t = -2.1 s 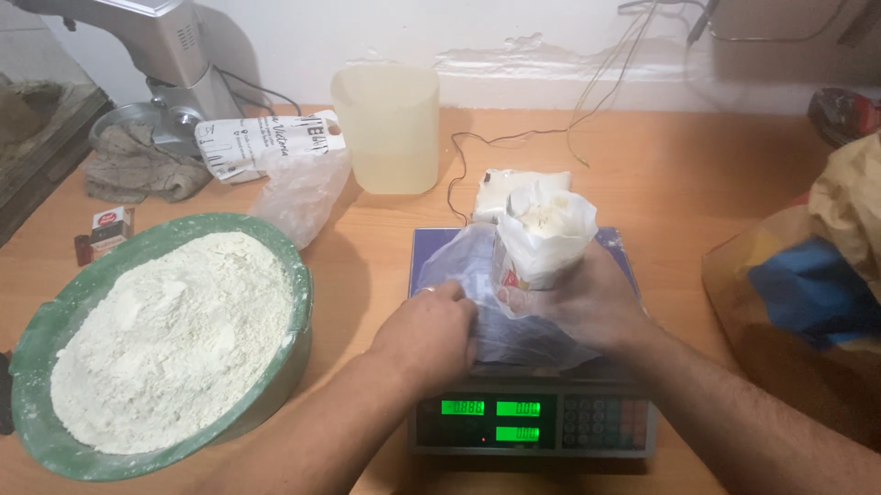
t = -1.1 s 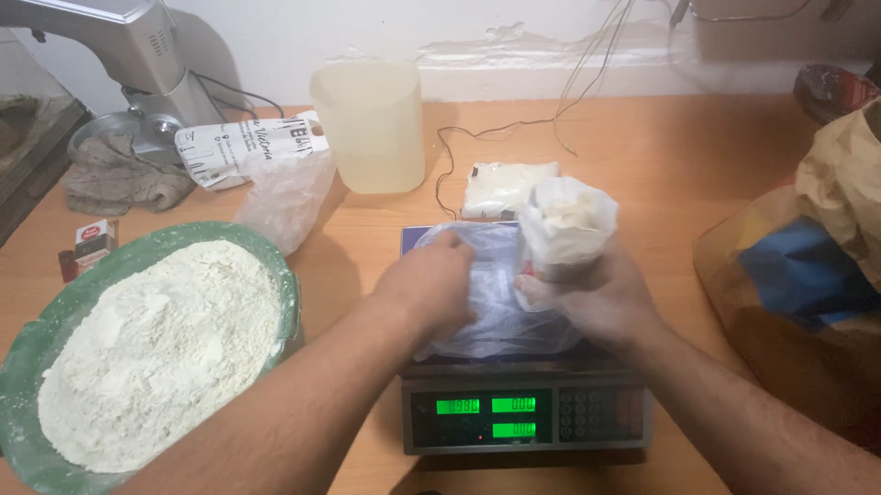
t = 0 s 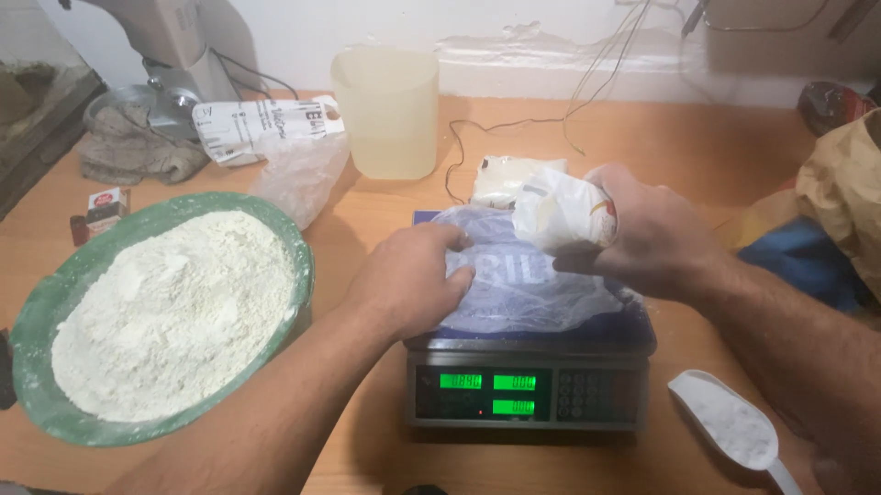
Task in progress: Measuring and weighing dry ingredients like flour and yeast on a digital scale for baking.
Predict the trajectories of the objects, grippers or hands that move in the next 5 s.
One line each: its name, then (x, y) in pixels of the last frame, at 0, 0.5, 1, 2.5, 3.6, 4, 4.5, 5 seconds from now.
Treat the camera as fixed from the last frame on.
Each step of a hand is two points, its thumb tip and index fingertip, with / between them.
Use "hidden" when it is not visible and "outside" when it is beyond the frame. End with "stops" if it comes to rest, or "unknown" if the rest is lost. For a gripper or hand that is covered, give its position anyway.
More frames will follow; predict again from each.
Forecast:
white paper yeast packet: (564, 214) (577, 202) (597, 201) (590, 215) (593, 215) (592, 220) stops
left hand: (462, 275)/(458, 247) (474, 301)/(478, 286) (575, 436)/(569, 422) (583, 438)/(583, 423) (582, 422)/(577, 411) (584, 426)/(579, 409) (578, 420)/(578, 401) (579, 410)/(574, 401)
right hand: (554, 263)/(585, 198) (563, 254)/(601, 208) (573, 264)/(610, 205) (576, 275)/(599, 215) (580, 277)/(598, 218) (578, 281)/(597, 223) (574, 285)/(599, 228) (577, 292)/(600, 225)

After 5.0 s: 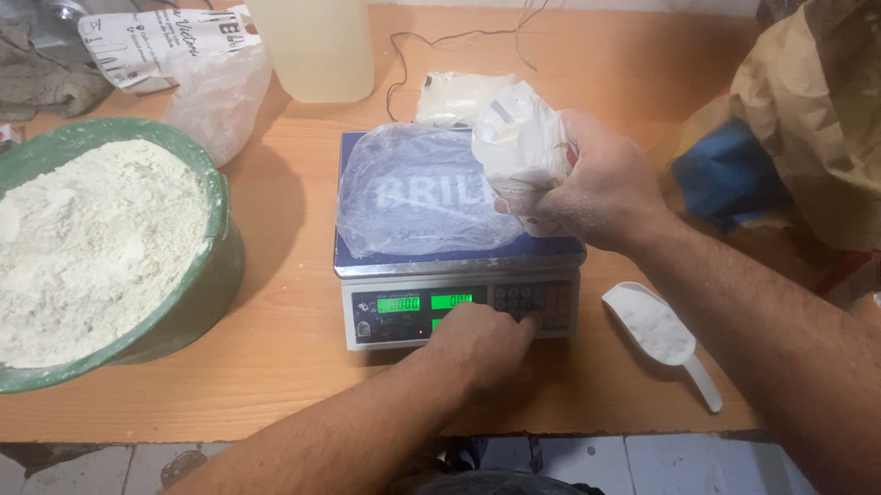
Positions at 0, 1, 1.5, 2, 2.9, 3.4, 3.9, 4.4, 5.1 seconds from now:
white paper yeast packet: (522, 147) (505, 168) (482, 190) (484, 183) (486, 173) (484, 159) (470, 162) (465, 166) (496, 161)
thin clear plastic bag: (423, 191) (429, 206) (420, 218) (434, 210) (446, 210) (441, 211) (443, 219) (443, 219) (451, 206)
left hand: (518, 342)/(516, 335) (367, 201)/(373, 181) (387, 206)/(386, 184) (382, 204)/(382, 182) (377, 178)/(381, 161) (418, 183)/(404, 120) (480, 188)/(454, 157) (452, 197)/(440, 167) (429, 214)/(431, 163)
right hand: (508, 219)/(535, 149) (517, 202)/(522, 151) (524, 190)/(498, 170) (522, 189)/(495, 162) (526, 176)/(491, 147) (520, 172)/(483, 128) (488, 180)/(453, 109) (495, 171)/(467, 122) (528, 169)/(517, 139)

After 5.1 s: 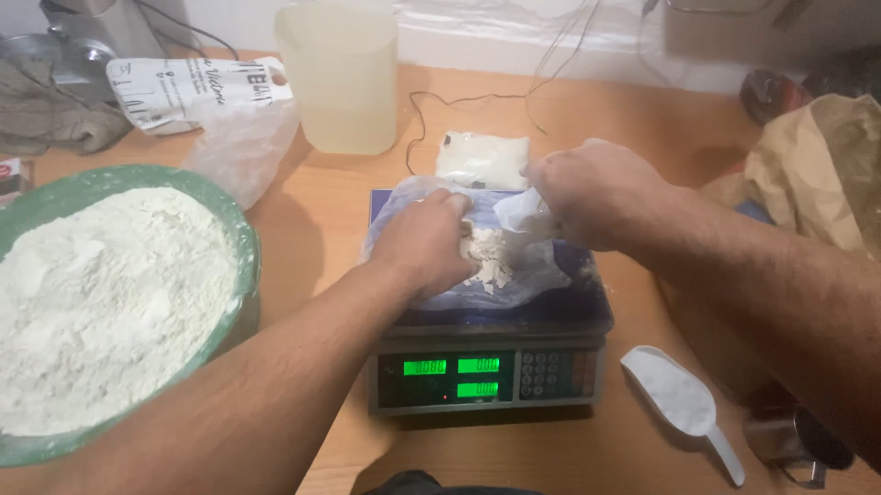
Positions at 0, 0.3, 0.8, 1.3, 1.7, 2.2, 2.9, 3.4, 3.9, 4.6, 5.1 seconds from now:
white paper yeast packet: (524, 213) (518, 212) (508, 218) (499, 206) (503, 206) (503, 201) (495, 192) (491, 190) (479, 180) (479, 199) (479, 213)
left hand: (461, 262)/(461, 212) (456, 257)/(456, 202) (429, 260)/(436, 209) (484, 245)/(477, 183) (468, 232)/(465, 197) (482, 239)/(501, 199) (505, 228)/(491, 203) (502, 169)/(471, 195) (501, 189)/(478, 198) (522, 196)/(470, 208) (512, 216)/(467, 217)
right hand: (556, 222)/(545, 193) (551, 226)/(543, 194) (546, 227)/(534, 193) (549, 232)/(523, 187) (551, 235)/(522, 180) (515, 233)/(505, 169) (491, 236)/(496, 173) (506, 223)/(505, 170) (491, 238)/(480, 152) (520, 236)/(503, 199) (525, 239)/(505, 200)

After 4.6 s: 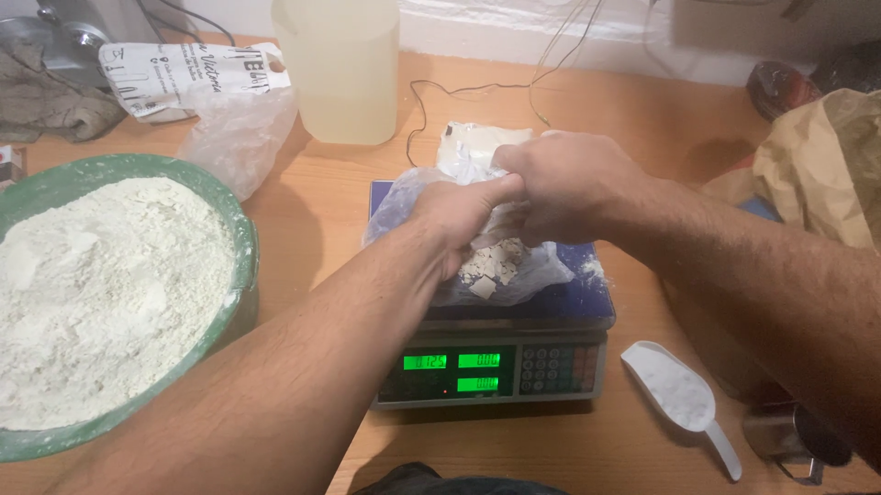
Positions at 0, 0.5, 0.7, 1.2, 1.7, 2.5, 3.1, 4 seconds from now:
white paper yeast packet: (496, 193) (495, 207) (495, 201) (524, 206) (532, 207) (522, 197) (525, 193) (532, 187)
left hand: (543, 192)/(484, 201) (533, 213)/(482, 211) (533, 207)/(486, 196) (487, 217)/(477, 217) (457, 236)/(462, 201) (505, 174)/(493, 179) (491, 246)/(475, 233) (489, 222)/(482, 208)
right hand: (536, 232)/(520, 193) (541, 236)/(521, 194) (540, 231)/(518, 188) (577, 225)/(549, 190) (585, 218)/(561, 185) (571, 222)/(547, 181) (561, 235)/(556, 184) (558, 254)/(549, 197)

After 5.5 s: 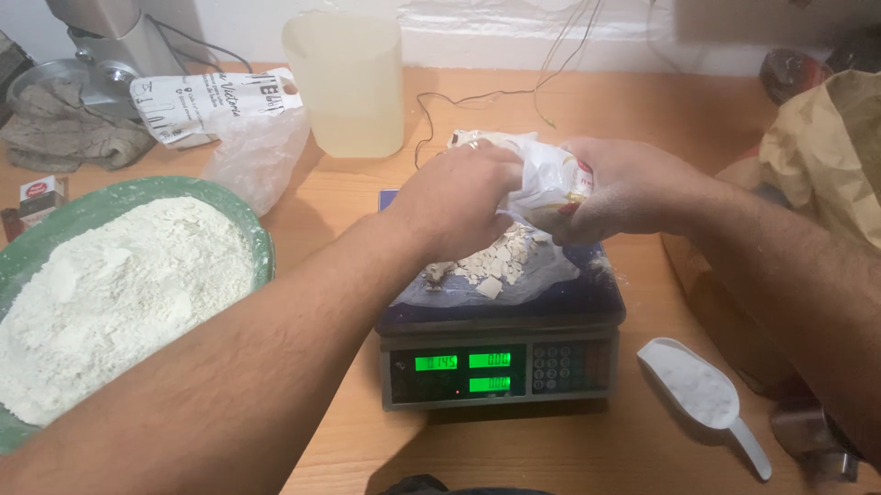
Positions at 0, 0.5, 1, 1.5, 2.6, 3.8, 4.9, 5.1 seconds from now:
white paper yeast packet: (548, 183) (538, 189) (573, 166) (564, 144) (552, 167) (530, 208) (367, 284) (364, 284)
left hand: (501, 214)/(508, 201) (477, 215)/(481, 213) (482, 212)/(487, 208) (533, 205)/(523, 144) (508, 101)/(540, 122) (526, 224)/(510, 180) (358, 292)/(344, 268) (355, 283)/(344, 255)
right hand: (554, 251)/(551, 204) (581, 243)/(568, 193) (567, 231)/(562, 176) (517, 216)/(535, 184) (570, 147)/(504, 165) (547, 187)/(502, 236) (533, 262)/(530, 260) (539, 265)/(534, 259)

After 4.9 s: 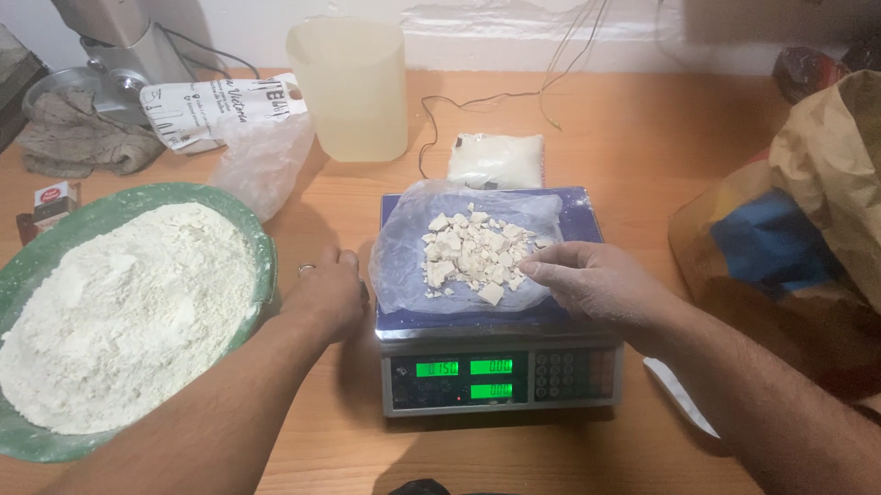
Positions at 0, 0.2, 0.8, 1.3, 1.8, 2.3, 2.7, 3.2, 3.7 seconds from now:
white paper yeast packet: (363, 293) (359, 293) hidden hidden (337, 278) stops
thin clear plastic bag: (471, 250) (471, 250) (474, 251) (475, 237) (477, 197) (481, 182) (498, 225) (497, 269) (483, 250)
left hand: (357, 300)/(343, 276) (352, 291)/(343, 263) (383, 298)/(395, 283) (387, 266)/(405, 247) (402, 246)/(413, 173) (399, 220)/(411, 220) (402, 236)/(411, 245) (420, 257)/(425, 251) (398, 250)/(401, 227)
right hand: (529, 269)/(526, 267) (534, 272)/(531, 266) (565, 300)/(552, 285) (562, 275)/(552, 268) (545, 234)/(543, 225) (558, 223)/(551, 210) (569, 244)/(559, 228) (548, 273)/(545, 236) (566, 250)/(555, 225)

